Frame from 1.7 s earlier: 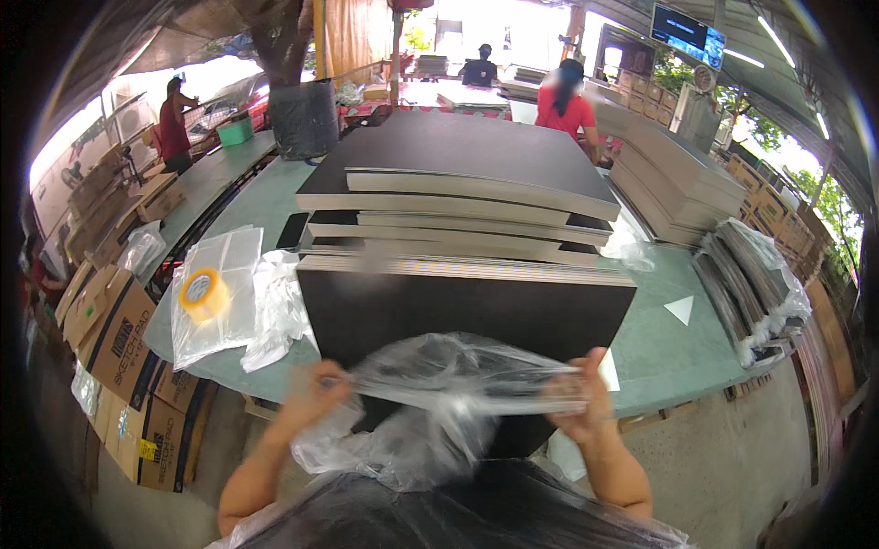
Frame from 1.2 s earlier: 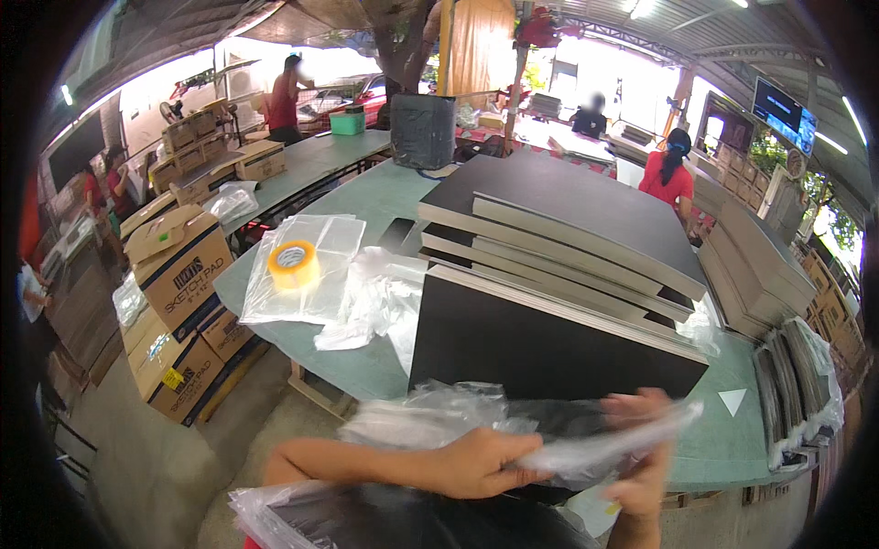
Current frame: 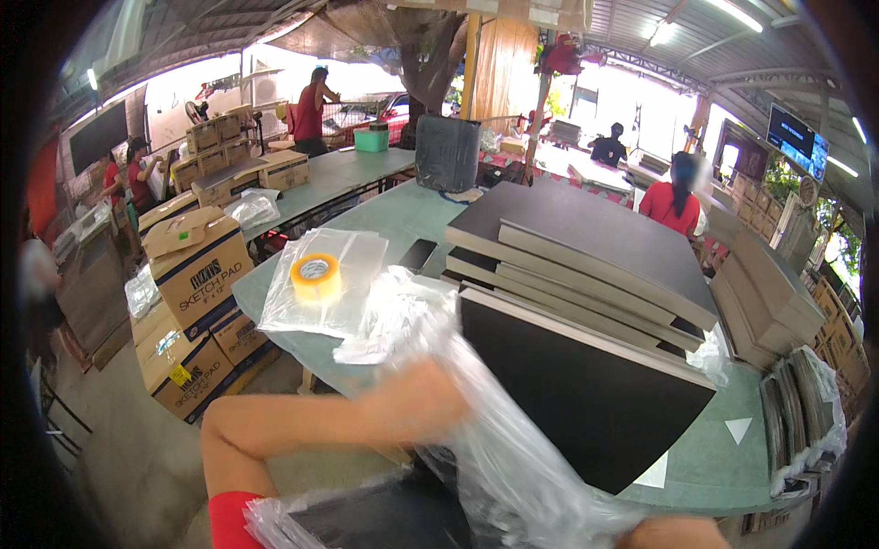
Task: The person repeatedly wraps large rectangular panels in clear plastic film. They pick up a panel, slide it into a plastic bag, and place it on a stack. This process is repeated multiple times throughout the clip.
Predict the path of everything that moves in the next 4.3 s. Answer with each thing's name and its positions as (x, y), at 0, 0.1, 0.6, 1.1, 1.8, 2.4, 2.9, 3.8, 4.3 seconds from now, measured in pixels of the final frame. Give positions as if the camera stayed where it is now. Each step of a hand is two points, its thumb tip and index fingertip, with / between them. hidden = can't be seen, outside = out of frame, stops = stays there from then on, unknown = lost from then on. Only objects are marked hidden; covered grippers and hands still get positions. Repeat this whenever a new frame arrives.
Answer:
clear plastic bag: (501, 446) (525, 470) (538, 466) (552, 399) (531, 490) (531, 525) (512, 532) (589, 503) (568, 522)
black and white panel: (584, 391) (584, 391) (584, 391) (558, 433) (518, 502) (519, 533) (504, 538) (575, 511) (562, 526)
clear plastic bag: hidden hidden hidden hidden hidden hidden hidden (418, 458) (465, 455)
left hand: (443, 423)/(453, 415) (472, 545)/(486, 536) (402, 459)/(403, 451) (437, 346)/(472, 301) (387, 430)/(399, 439) (392, 473)/(398, 462) (410, 479)/(416, 471) (431, 524)/(449, 522) (540, 496)/(551, 483)
right hand: (637, 517)/(648, 494) (677, 478)/(688, 458) (718, 426)/(727, 405) (714, 441)/(723, 400) (651, 519)/(630, 504) (596, 520)/(592, 514) (581, 516)/(585, 514) outside (489, 506)/(474, 500)

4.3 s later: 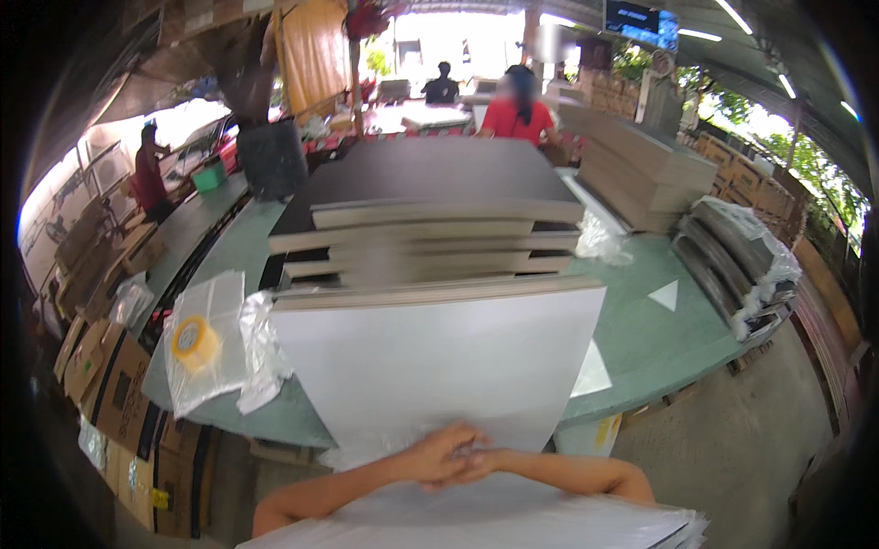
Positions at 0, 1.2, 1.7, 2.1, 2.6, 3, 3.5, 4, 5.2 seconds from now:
clear plastic bag: (385, 450) (423, 467) (353, 435) (428, 456) (363, 400) (403, 425) (440, 437) (428, 465) (519, 436)
left hand: (476, 458)/(481, 440) (415, 425)/(407, 397) (313, 416)/(310, 416) (422, 456)/(418, 451) (420, 464)/(416, 422) (431, 482)/(424, 469) (375, 448)/(374, 445) (400, 434)/(386, 439) (395, 497)/(390, 487)
right hand: (437, 487)/(426, 483) (469, 460)/(478, 452) (508, 404)/(515, 422) (441, 435)/(442, 446) (483, 439)/(473, 445) (462, 469)/(448, 397) (489, 415)/(483, 433) (453, 453)/(446, 411) (575, 429)/(571, 406)

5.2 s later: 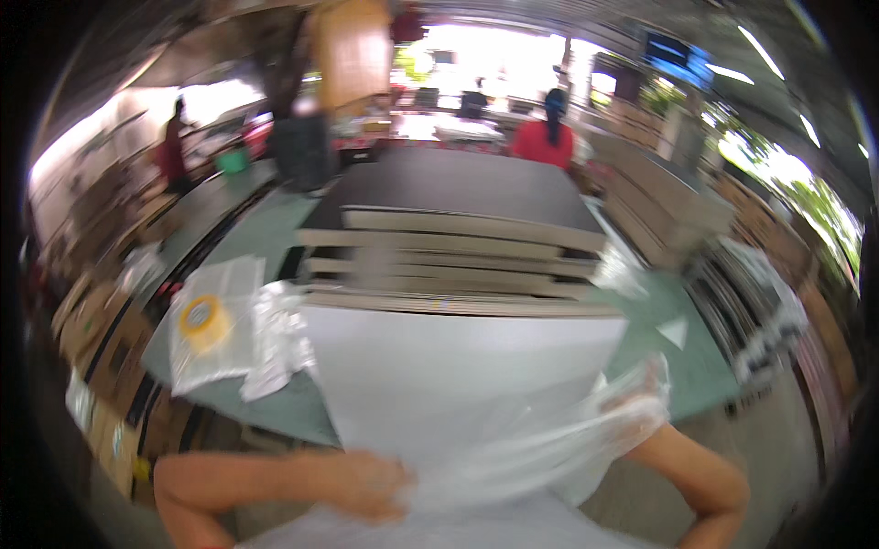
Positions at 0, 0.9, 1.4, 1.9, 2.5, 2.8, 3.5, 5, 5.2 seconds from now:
clear plastic bag: (529, 446) (432, 456) (417, 368) (418, 417) (424, 508) outside (386, 539) (426, 532) (493, 533)
black and white panel: (460, 384) (460, 384) (452, 395) (439, 422) (434, 514) outside (406, 532) (433, 535) (492, 535)
clear plastic bag: hidden hidden hidden hidden (291, 340) (291, 340) (300, 346) (285, 408) (354, 451)
left hand: (401, 497)/(396, 486) (331, 494)/(329, 487) (287, 350)/(296, 290) (273, 396)/(284, 363) (343, 465)/(349, 460) (401, 544)/(428, 538) (345, 378)/(339, 375) (354, 498)/(363, 487) (421, 481)/(427, 459)
right hand: (581, 444)/(579, 422) (608, 424)/(597, 410) (633, 358)/(618, 303) (663, 386)/(648, 364) (548, 466)/(553, 465) (533, 523)/(520, 526) (503, 495)/(502, 495) (504, 496)/(506, 496) (446, 495)/(436, 435)

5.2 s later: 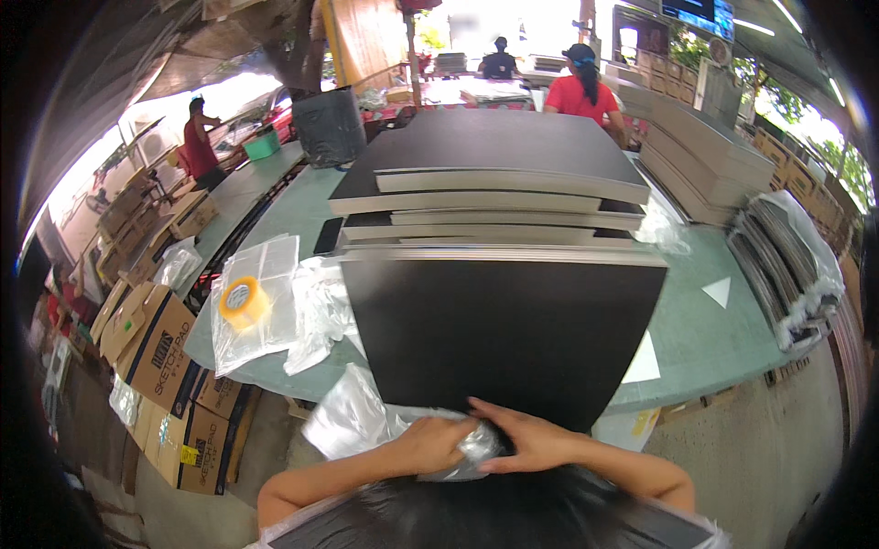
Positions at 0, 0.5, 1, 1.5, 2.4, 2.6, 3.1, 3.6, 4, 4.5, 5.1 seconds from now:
clear plastic bag: (385, 425) (647, 345) (519, 380) (516, 390) (484, 426) (493, 385) (485, 408) (436, 402) (444, 401) (471, 466) (476, 387)
left hand: (462, 452)/(470, 430) (353, 363)/(376, 360) (325, 362)/(333, 362) (484, 425)/(479, 396) (228, 425)/(224, 417) (366, 401)/(373, 388) (380, 391)/(373, 395) (308, 386)/(307, 380) (494, 461)/(486, 448) (456, 453)/(474, 448) (403, 429)/(404, 417)
right hand: (486, 468)/(478, 404) (640, 412)/(619, 384) (569, 419)/(562, 412) (537, 400)/(524, 413) (624, 371)/(617, 371) (553, 409)/(545, 413) (566, 371)/(549, 384) (591, 384)/(588, 401) (624, 391)/(630, 329) (552, 515)/(524, 512) (629, 401)/(622, 378)

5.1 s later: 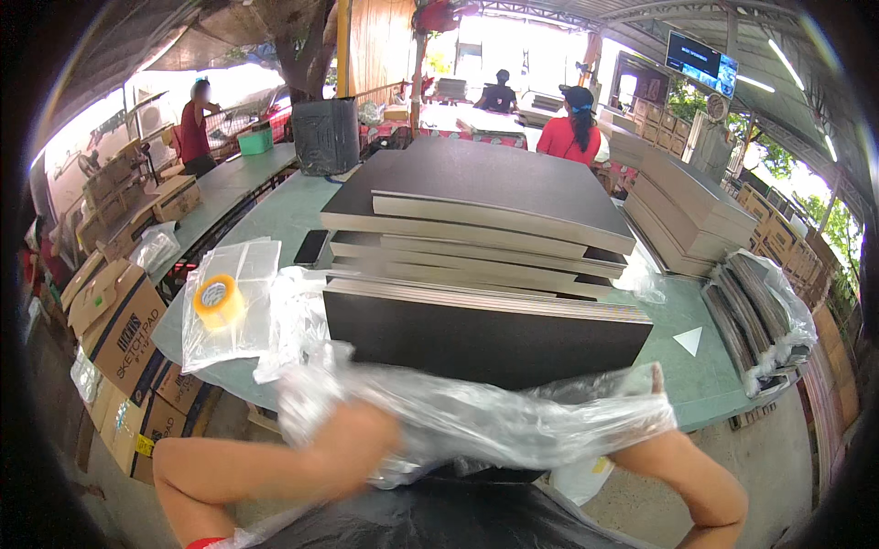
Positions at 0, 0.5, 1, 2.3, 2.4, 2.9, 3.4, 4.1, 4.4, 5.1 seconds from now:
clear plastic bag: (474, 419) (464, 470) (504, 458) (461, 428) (465, 439) (472, 461) (447, 501) (463, 527) stops
black and white panel: (481, 350) (481, 350) (481, 350) (461, 405) (465, 418) (469, 474) (448, 506) (462, 532) stops
clear plastic bag: hidden hidden hidden hidden hidden hidden hidden (375, 452) (459, 422) (458, 449)
left hand: (379, 450)/(380, 439) (375, 512)/(369, 507) (372, 507)/(365, 501) (311, 378)/(311, 348) (309, 388)/(311, 363) (339, 451)/(352, 443) (359, 471)/(353, 465) (448, 457)/(445, 452) (427, 422)/(410, 366) (456, 456)/(463, 410)
right hand: (599, 438)/(593, 416) (613, 413)/(600, 393) (611, 402)/(605, 373) (656, 411)/(656, 376) (655, 418)/(661, 389) (608, 442)/(594, 439) (561, 476)/(559, 473) (483, 499)/(480, 484) (466, 438)/(463, 405) (482, 460)/(473, 438)

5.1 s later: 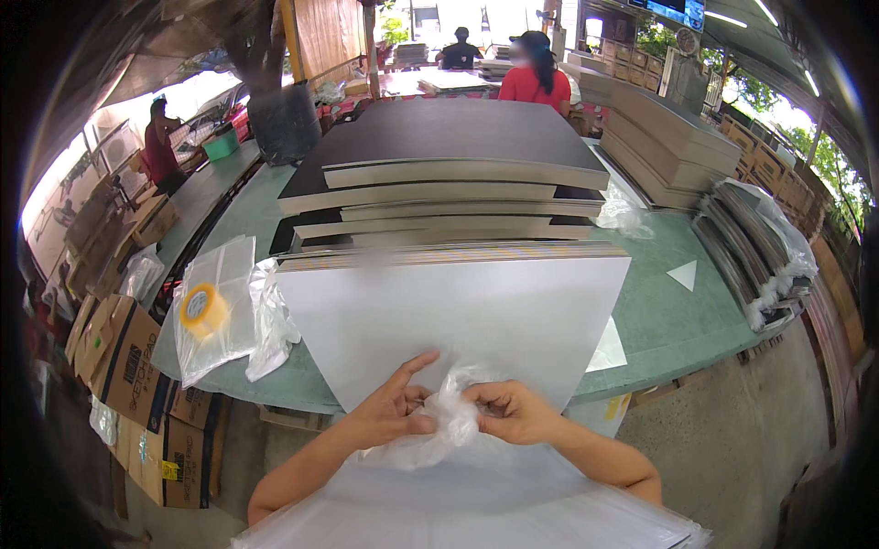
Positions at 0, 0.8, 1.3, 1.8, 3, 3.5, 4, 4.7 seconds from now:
clear plastic bag: (439, 419) (458, 409) (512, 422) (347, 406) (372, 402) (433, 418) (452, 463) (453, 391)
left hand: (436, 427)/(441, 377) (447, 424)/(445, 373) (299, 486)/(298, 480) (416, 430)/(416, 413) (307, 360)/(293, 337) (440, 404)/(446, 415) (379, 532)/(392, 535) (378, 476)/(387, 458)
right hand: (466, 428)/(455, 405) (469, 409)/(480, 421) (678, 317)/(666, 317) (464, 405)/(468, 414) (477, 412)/(474, 417) (518, 412)/(505, 420) (567, 444)/(572, 434) (609, 346)/(595, 321)

